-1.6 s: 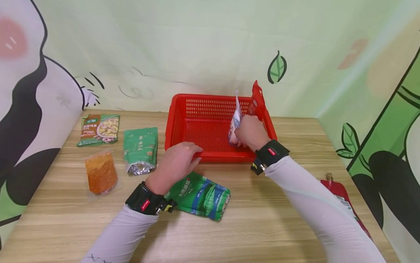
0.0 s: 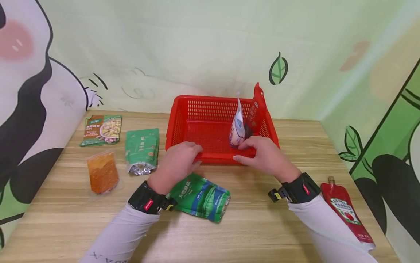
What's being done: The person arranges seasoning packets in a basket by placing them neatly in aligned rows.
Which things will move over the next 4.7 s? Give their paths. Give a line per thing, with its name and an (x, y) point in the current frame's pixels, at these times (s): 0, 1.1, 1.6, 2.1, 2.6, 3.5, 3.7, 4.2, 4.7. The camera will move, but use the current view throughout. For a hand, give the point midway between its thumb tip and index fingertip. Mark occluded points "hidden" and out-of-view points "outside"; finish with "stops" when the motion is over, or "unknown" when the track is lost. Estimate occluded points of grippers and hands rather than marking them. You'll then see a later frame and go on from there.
dark green and blue salt pouch: (200, 197) (200, 197) (200, 197) (200, 197) (197, 194) (200, 194) (202, 193) (207, 190) (207, 182)
left hand: (200, 157) (185, 169) (166, 180) (173, 175) (179, 172) (188, 176) (190, 175) (198, 173) (201, 171)
right hand: (233, 153) (236, 158) (238, 158) (238, 157) (238, 157) (238, 158) (236, 159) (232, 157) (209, 171)

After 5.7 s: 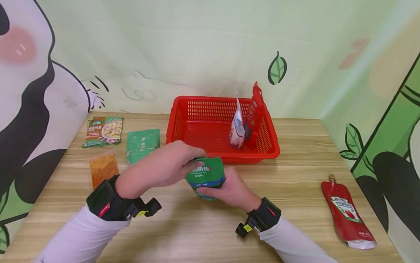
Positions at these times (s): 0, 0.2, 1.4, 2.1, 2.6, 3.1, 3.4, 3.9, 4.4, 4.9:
dark green and blue salt pouch: (207, 178) (208, 175) (222, 143) (199, 138) (201, 136) (208, 137) (206, 131) (214, 122) (221, 109) (219, 118)
left hand: (203, 166) (203, 159) (219, 149) (214, 149) (208, 146) (208, 148) (206, 144) (210, 135) (216, 121) (217, 121)
right hand: (198, 176) (200, 172) (211, 149) (201, 157) (203, 160) (218, 154) (231, 156) (240, 158) stops

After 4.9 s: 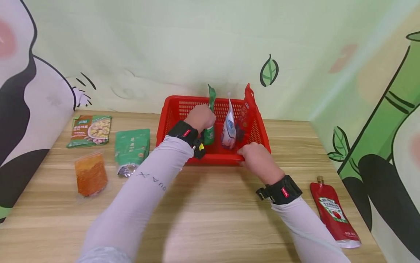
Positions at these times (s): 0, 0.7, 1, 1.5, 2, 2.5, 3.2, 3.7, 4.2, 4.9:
dark green and blue salt pouch: (211, 118) (215, 119) (217, 120) (219, 121) (220, 121) (220, 121) (217, 124) stops
left hand: (209, 121) (216, 123) (217, 124) (221, 129) (222, 130) (221, 130) (188, 122) (133, 150) (131, 155) (138, 158)

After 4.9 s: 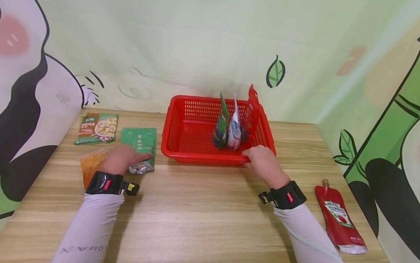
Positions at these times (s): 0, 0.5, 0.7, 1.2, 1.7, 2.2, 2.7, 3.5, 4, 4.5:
light green salt pouch with silver base: (139, 149) (146, 144) (146, 142) (136, 138) (130, 137) (149, 142) (180, 148) (219, 150) (219, 151) (221, 146)
left hand: (143, 157) (146, 152) (145, 151) (141, 143) (139, 142) (162, 151) (188, 159) (216, 162) (216, 163) (211, 158)
right hand: (238, 160) (237, 160) (237, 160) (237, 160) (237, 161) (237, 160) (231, 158) (215, 142) (213, 145) (216, 140)

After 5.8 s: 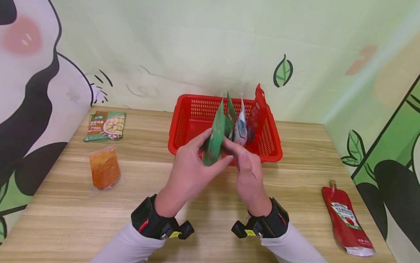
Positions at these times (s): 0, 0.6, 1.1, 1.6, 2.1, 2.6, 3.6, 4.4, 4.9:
light green salt pouch with silver base: (215, 136) (207, 132) (206, 119) (209, 107) (210, 109) (211, 116) (216, 118) stops
left hand: (222, 143) (209, 135) (205, 120) (206, 107) (210, 108) (210, 116) (216, 122) (219, 128) (218, 128)
right hand: (225, 142) (226, 142) (231, 153) (242, 159) stops

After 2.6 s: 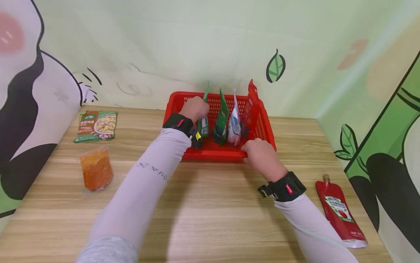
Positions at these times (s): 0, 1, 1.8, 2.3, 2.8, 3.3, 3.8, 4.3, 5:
left hand: (203, 113) (209, 120) (212, 125) (212, 126) (210, 131) (206, 144) (193, 155) stops
right hand: (237, 156) (237, 156) (237, 156) (237, 156) (237, 156) (237, 155) (237, 156) (237, 155) (298, 176)

